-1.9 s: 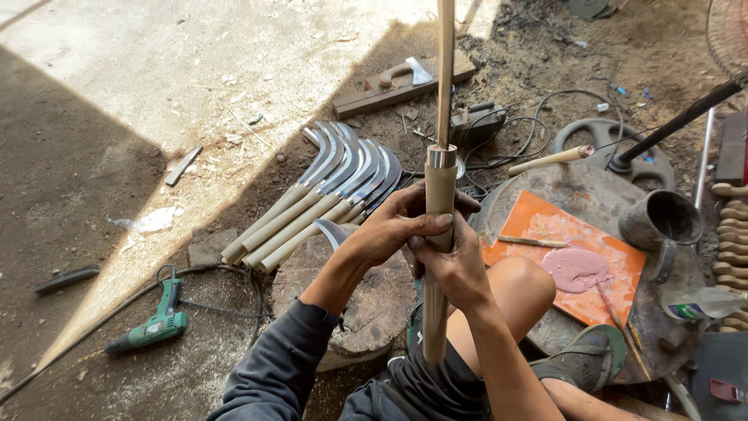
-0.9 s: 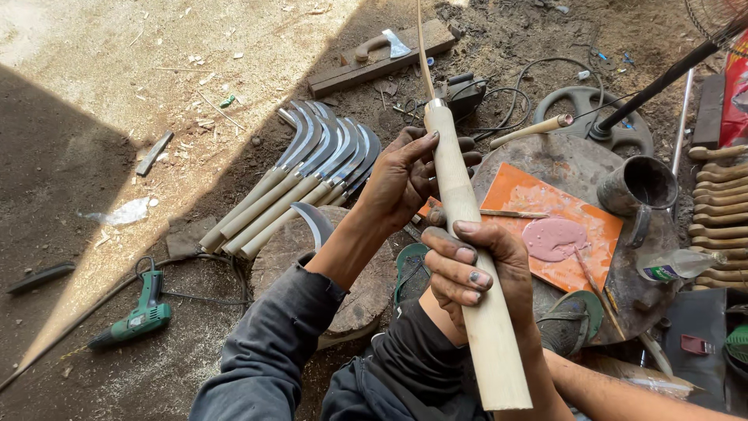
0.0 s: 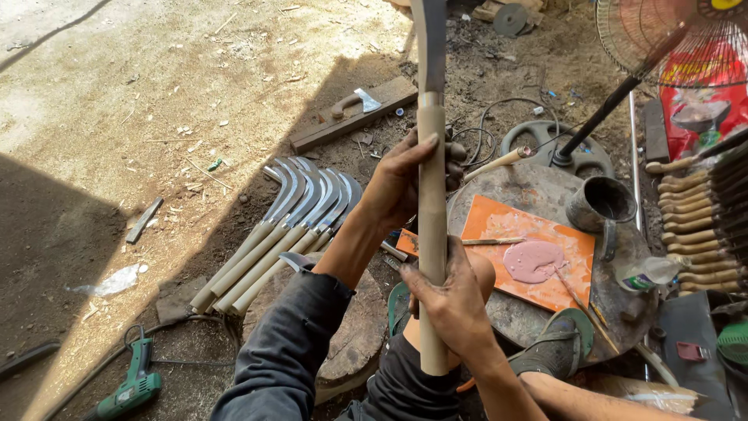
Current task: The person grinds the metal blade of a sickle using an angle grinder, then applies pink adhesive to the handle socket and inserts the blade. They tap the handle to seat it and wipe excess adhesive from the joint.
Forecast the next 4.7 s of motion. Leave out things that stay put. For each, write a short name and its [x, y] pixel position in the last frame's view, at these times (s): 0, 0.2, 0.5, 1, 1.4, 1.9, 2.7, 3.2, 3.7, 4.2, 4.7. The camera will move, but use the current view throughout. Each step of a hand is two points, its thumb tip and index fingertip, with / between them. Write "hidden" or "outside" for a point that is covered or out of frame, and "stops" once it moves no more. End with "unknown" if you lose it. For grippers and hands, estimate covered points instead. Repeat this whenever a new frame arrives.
sickle with pale wooden handle: [430, 110] [418, 112] [410, 124] [412, 145] [405, 158] [432, 126] [506, 242] [507, 246] [503, 248] [503, 246] [513, 242]
flat wooden spatula stick with pink tip: [587, 311] [587, 311] [587, 311] [587, 311] [587, 311] [587, 311] [587, 311] [579, 284] [571, 281] [577, 280] [620, 230]
left hand: [428, 143]/[444, 135] [411, 134]/[453, 130] [398, 145]/[439, 136] [399, 145]/[426, 158] [398, 159]/[416, 168] [448, 135]/[442, 149] [527, 262]/[514, 257] [530, 267]/[513, 256] [525, 266]/[499, 257] [526, 265]/[506, 256] [538, 258]/[532, 247]
right hand: [402, 270]/[421, 245] [413, 279]/[416, 248] [421, 264]/[420, 237] [418, 275]/[455, 220] [427, 269]/[444, 231] [440, 273]/[487, 221] [561, 330]/[570, 320] [565, 324]/[569, 322] [556, 323]/[557, 320] [564, 322]/[557, 323] [610, 303]/[607, 291]

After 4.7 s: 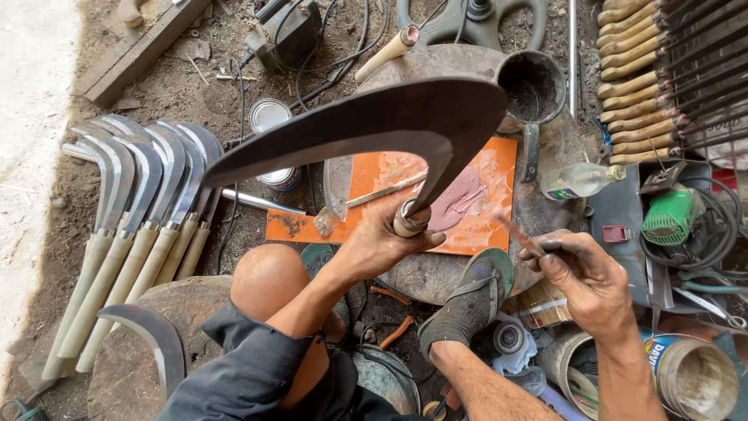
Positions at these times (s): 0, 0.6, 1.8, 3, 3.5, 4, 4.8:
sickle with pale wooden handle: [410, 218] [416, 224] [396, 201] [428, 202] [432, 211] stops
flat wooden spatula stick with pink tip: [535, 249] [495, 232] [515, 232] [539, 245] [518, 218] [570, 191] [505, 237]
left hand: [444, 239]/[438, 216] [443, 248]/[442, 230] [423, 221]/[416, 203] [445, 228]/[436, 194] [447, 235]/[447, 198] [446, 240]/[441, 220] [446, 237]/[439, 206]
right hand: [546, 262]/[543, 245] [525, 241]/[519, 218] [521, 239]/[523, 233] [552, 257]/[548, 244] [531, 229]/[532, 209] [586, 205]/[569, 197] [511, 244]/[511, 236]

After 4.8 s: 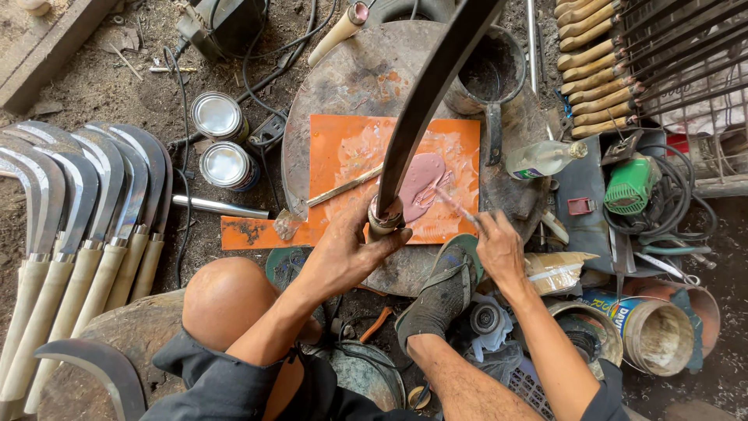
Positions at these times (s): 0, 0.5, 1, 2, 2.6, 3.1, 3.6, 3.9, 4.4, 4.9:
sickle with pale wooden handle: [386, 213] [387, 215] [391, 216] [338, 165] outside outside [175, 65] [334, 191] [355, 198] [384, 216]
flat wooden spatula stick with pink tip: [472, 220] [484, 223] [484, 213] [455, 211] [465, 226] stops
left hand: [407, 235]/[397, 202] [409, 235]/[398, 211] [413, 238]/[408, 211] [381, 200]/[368, 178] outside outside [271, 127]/[245, 119] [378, 212]/[358, 197] [390, 220]/[373, 206] [415, 228]/[412, 209]
right hand: [479, 225]/[478, 217] [490, 230]/[490, 220] [502, 222]/[496, 200] [458, 220]/[466, 212] [365, 272]/[360, 247] [356, 281]/[348, 258] [496, 136]/[502, 119] [476, 83]/[477, 74] [474, 77]/[476, 54] [389, 274]/[408, 201]

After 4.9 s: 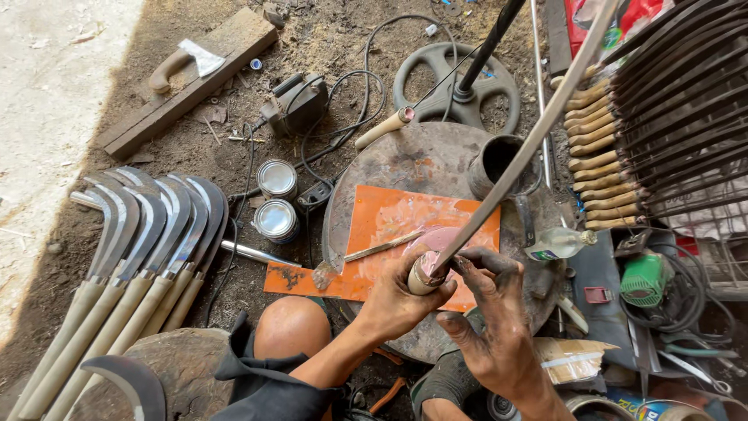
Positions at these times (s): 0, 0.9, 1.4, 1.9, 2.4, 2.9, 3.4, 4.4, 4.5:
sickle with pale wooden handle: [428, 272] [443, 273] [449, 275] stops
right hand: [435, 317]/[456, 257] [468, 323]/[496, 273] [446, 344]/[471, 284] [448, 344]/[472, 275] [450, 343]/[468, 283] [450, 338]/[463, 275] [463, 346]/[484, 281] [471, 340]/[472, 273] [469, 344]/[473, 278]

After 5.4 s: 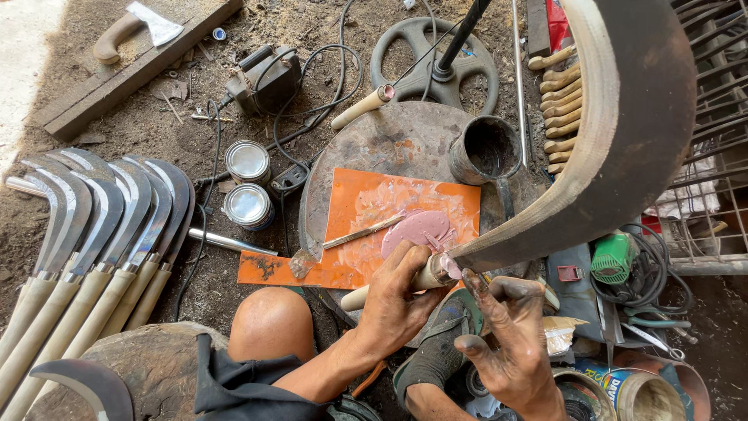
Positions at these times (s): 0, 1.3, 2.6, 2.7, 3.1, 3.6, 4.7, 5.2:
sickle with pale wooden handle: [442, 268] [430, 273] [431, 263] [431, 262] [429, 253] [423, 258] [400, 257] [404, 255]
flat wooden spatula stick with pink tip: [497, 299] [497, 299] [497, 299] [497, 299] [497, 299] [497, 299] [473, 274] [463, 282]
left hand: [449, 285]/[437, 262] [454, 290]/[441, 274] [444, 288]/[435, 258] [440, 289]/[434, 254] [438, 281]/[429, 247] [435, 286]/[431, 253] [419, 279]/[412, 240] [423, 279]/[414, 257]
right hand: [452, 342]/[471, 281] [441, 318]/[463, 265] [443, 332]/[468, 260] [433, 338]/[455, 263] [420, 354]/[478, 265] [434, 318]/[457, 265] [479, 286]/[484, 270] [467, 292]/[465, 275]

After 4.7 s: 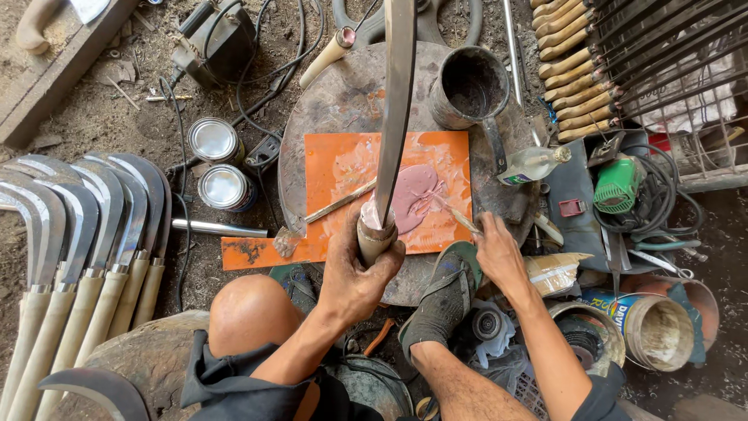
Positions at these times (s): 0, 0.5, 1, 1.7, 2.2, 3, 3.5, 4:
sickle with pale wooden handle: [376, 227] [380, 224] [381, 224] [406, 235] [407, 237] [410, 249] [411, 248] [404, 228]
flat wooden spatula stick with pink tip: [469, 223] [458, 233] [474, 227] [483, 225] [497, 215] hidden hidden [460, 229]
left hand: [400, 247]/[387, 206] [403, 247]/[392, 224] [404, 248]/[394, 223] [429, 272]/[420, 255] [427, 275]/[422, 252] [427, 274]/[428, 243] [427, 270]/[422, 242] [414, 254]/[403, 219]
right hand: [476, 235]/[480, 218] [465, 243]/[460, 225] [480, 239]/[477, 218] [498, 236]/[494, 210] [512, 225]/[511, 208] [464, 259]/[443, 227] [443, 288]/[437, 233] [447, 294]/[443, 248]

